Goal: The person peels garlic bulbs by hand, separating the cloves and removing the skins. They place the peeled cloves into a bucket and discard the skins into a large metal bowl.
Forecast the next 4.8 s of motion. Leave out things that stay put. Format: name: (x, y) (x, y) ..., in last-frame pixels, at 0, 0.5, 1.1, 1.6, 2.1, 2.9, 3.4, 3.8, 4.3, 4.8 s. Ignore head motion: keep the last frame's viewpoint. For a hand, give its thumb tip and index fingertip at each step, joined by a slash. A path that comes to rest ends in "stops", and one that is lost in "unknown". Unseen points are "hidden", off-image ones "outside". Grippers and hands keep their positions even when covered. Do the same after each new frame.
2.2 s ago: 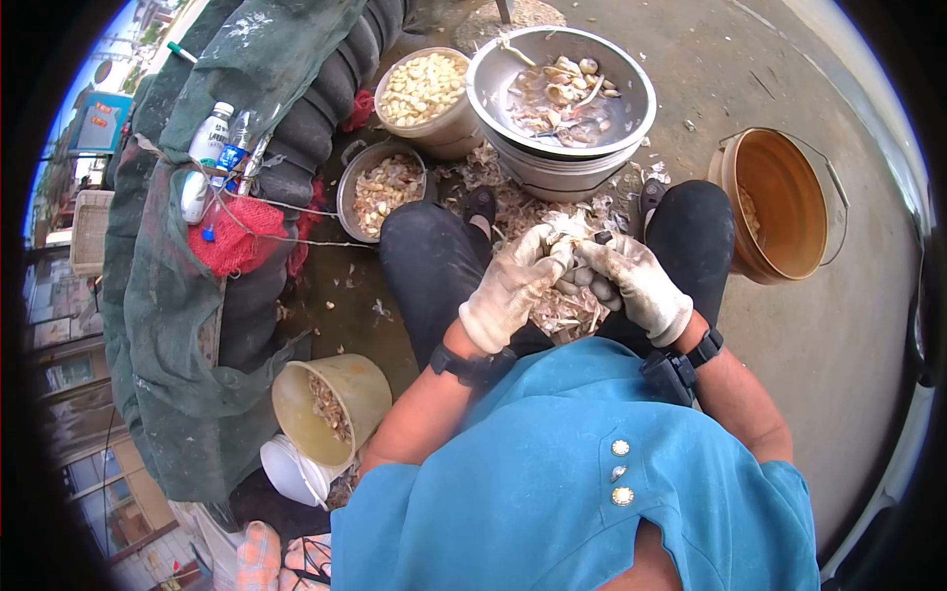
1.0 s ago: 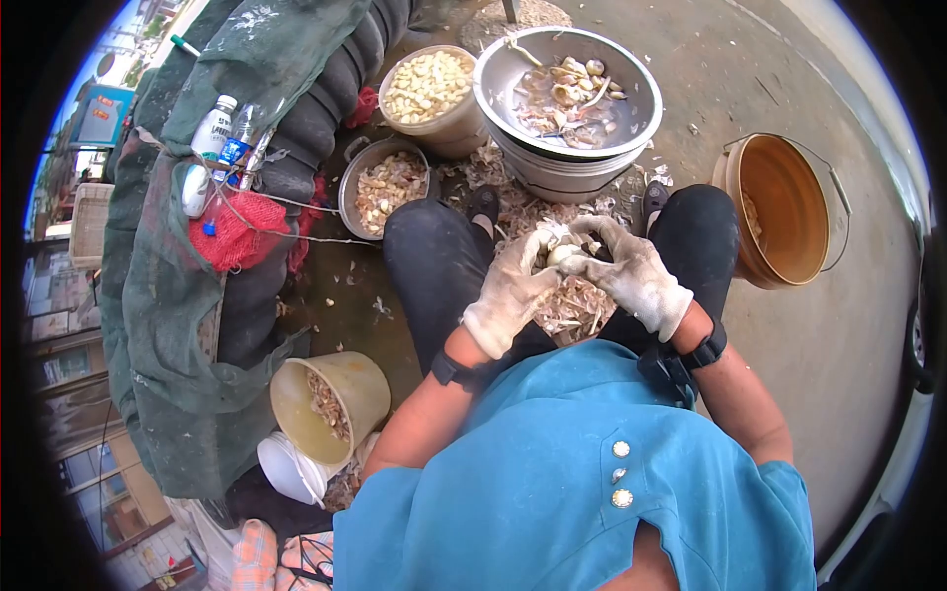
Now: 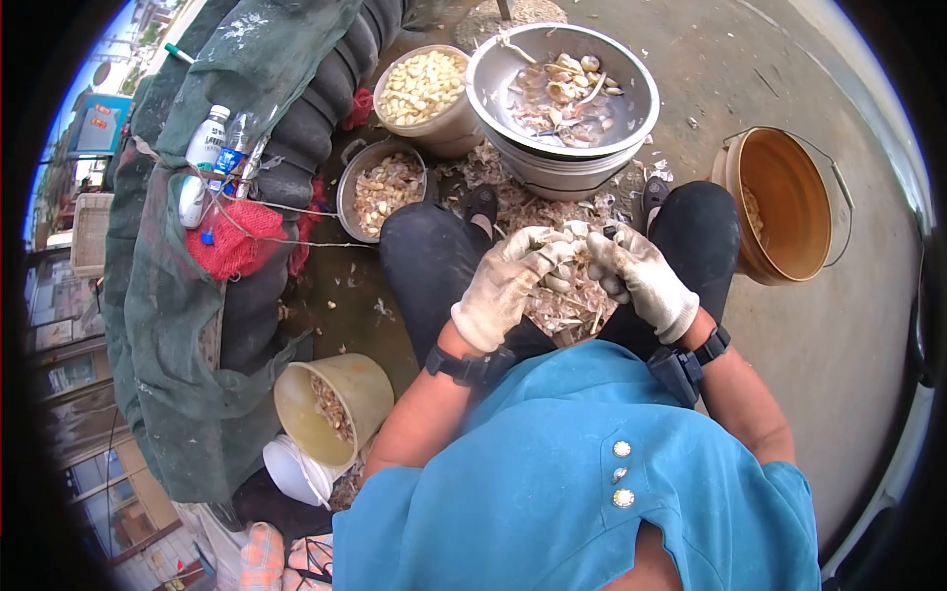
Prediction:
small black peeling tool: (610, 232) (582, 255) hidden hidden hidden hidden hidden (585, 245) (593, 248) (785, 192)
garlic clove: (561, 250) (560, 247) (562, 254) (561, 261) (563, 256) (560, 257) (537, 246) (546, 252) (558, 247) hidden
left hand: (542, 256)/(561, 237) (540, 254)/(555, 237) (542, 253)/(560, 240) (550, 273)/(567, 251) (544, 256)/(564, 242) (541, 251)/(560, 252) (515, 228)/(545, 227) (531, 239)/(547, 215) (550, 232)/(569, 220) (576, 186)/(580, 201)
right hand: (598, 241)/(590, 251) (590, 273)/(581, 245) (589, 276)/(575, 260) (580, 280)/(572, 275) (582, 269)/(562, 269) (572, 272)/(563, 264) (590, 293)/(594, 271) (562, 269)/(564, 235) (576, 262)/(571, 234) (772, 186)/(779, 186)

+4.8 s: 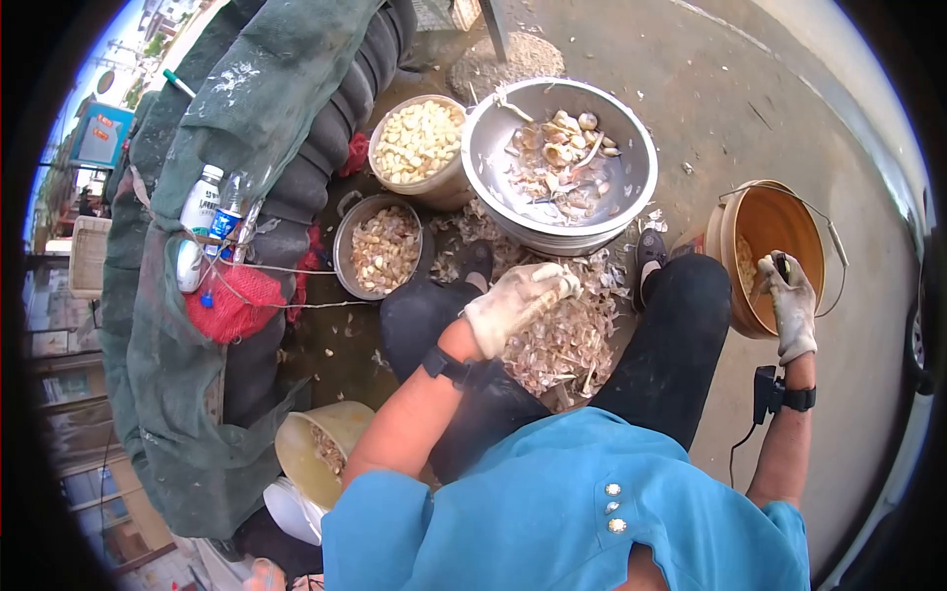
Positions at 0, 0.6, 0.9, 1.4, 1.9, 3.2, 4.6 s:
small black peeling tool: (780, 264) (562, 163) (542, 169) (541, 174) (559, 158) stops
left hand: (571, 288)/(575, 296) (491, 138)/(508, 146) (467, 129)/(484, 130) (474, 130)/(491, 134) (528, 169)/(536, 160) (521, 152)/(532, 157) (523, 143)/(542, 153)
right hand: (767, 260)/(774, 257) (559, 175)/(569, 168) (548, 179)/(555, 171) (549, 190)/(551, 180) (540, 175)/(537, 157) (557, 167)/(545, 161) (560, 158)/(550, 160)

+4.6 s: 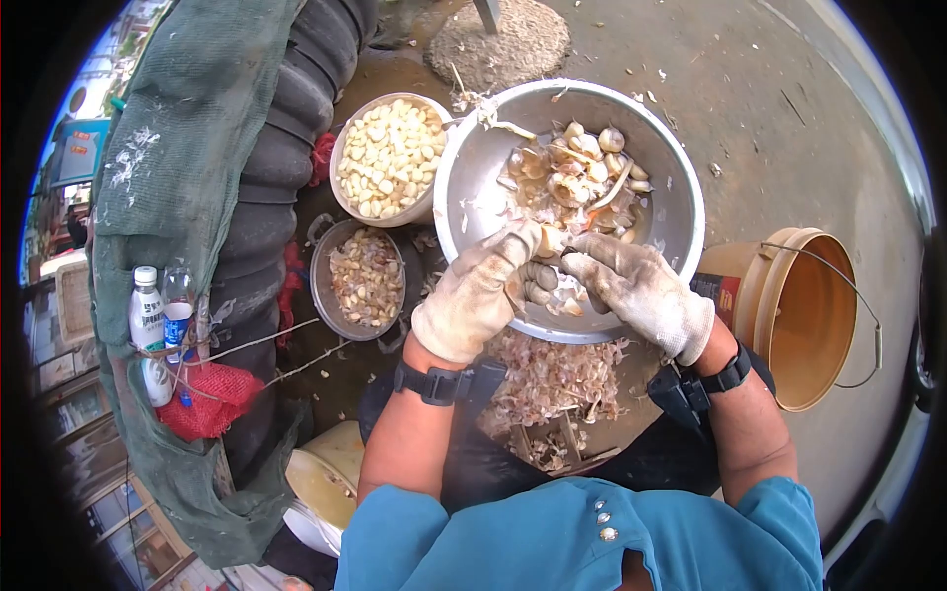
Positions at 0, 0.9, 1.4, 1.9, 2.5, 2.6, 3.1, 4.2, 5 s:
small black peeling tool: (570, 251) (568, 255) hidden hidden hidden hidden hidden (595, 228) (654, 200)
garlic clove: (550, 239) (556, 246) (556, 251) (557, 247) (558, 251) (557, 247) (560, 254) (568, 252) (625, 227)
left hand: (522, 237)/(551, 238) (532, 254)/(544, 241) (526, 252)/(542, 269) (538, 251)/(554, 247) (547, 257)/(559, 248) (547, 256)/(560, 243) (547, 254)/(559, 240) (558, 265)/(569, 259) (554, 296)/(578, 288)
right hand: (581, 270)/(564, 251) (575, 276)/(564, 246) (575, 278)/(565, 255) (571, 268)/(556, 253) (569, 271)/(560, 258) (575, 269)/(566, 257) (567, 281)/(560, 258) (574, 239)/(579, 257) (639, 205)/(631, 225)

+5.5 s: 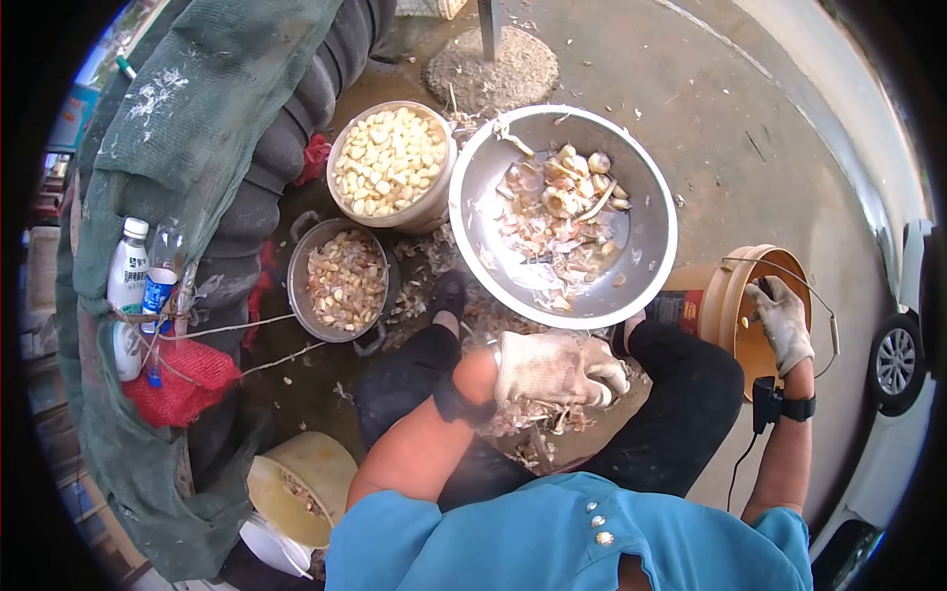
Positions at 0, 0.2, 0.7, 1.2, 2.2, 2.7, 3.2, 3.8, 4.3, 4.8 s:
small black peeling tool: (765, 287) (695, 241) (558, 202) (574, 229) (606, 233) (621, 215) (607, 207) (612, 202) (599, 210) (583, 225)
garlic bulb: hidden hidden (572, 190) (580, 210) (559, 221) (562, 230) (565, 229) (558, 211) (577, 226) (556, 229)
left hand: (607, 392)/(622, 390) (595, 399)/(617, 391) (609, 383)/(619, 359) (601, 350)/(614, 339) (567, 239)/(567, 205) (560, 258)/(564, 204) (570, 256)/(572, 212) (545, 210)/(544, 188) (582, 231)/(582, 214) (554, 239)/(557, 216)
right hand: (751, 284)/(754, 291) (676, 248)/(682, 247) (564, 210)/(564, 193) (587, 237)/(581, 226) (583, 243)/(582, 235) (587, 221)/(597, 217) (589, 214)/(582, 227) (609, 210)/(596, 215) (600, 218)/(583, 229) (590, 243)/(576, 217)

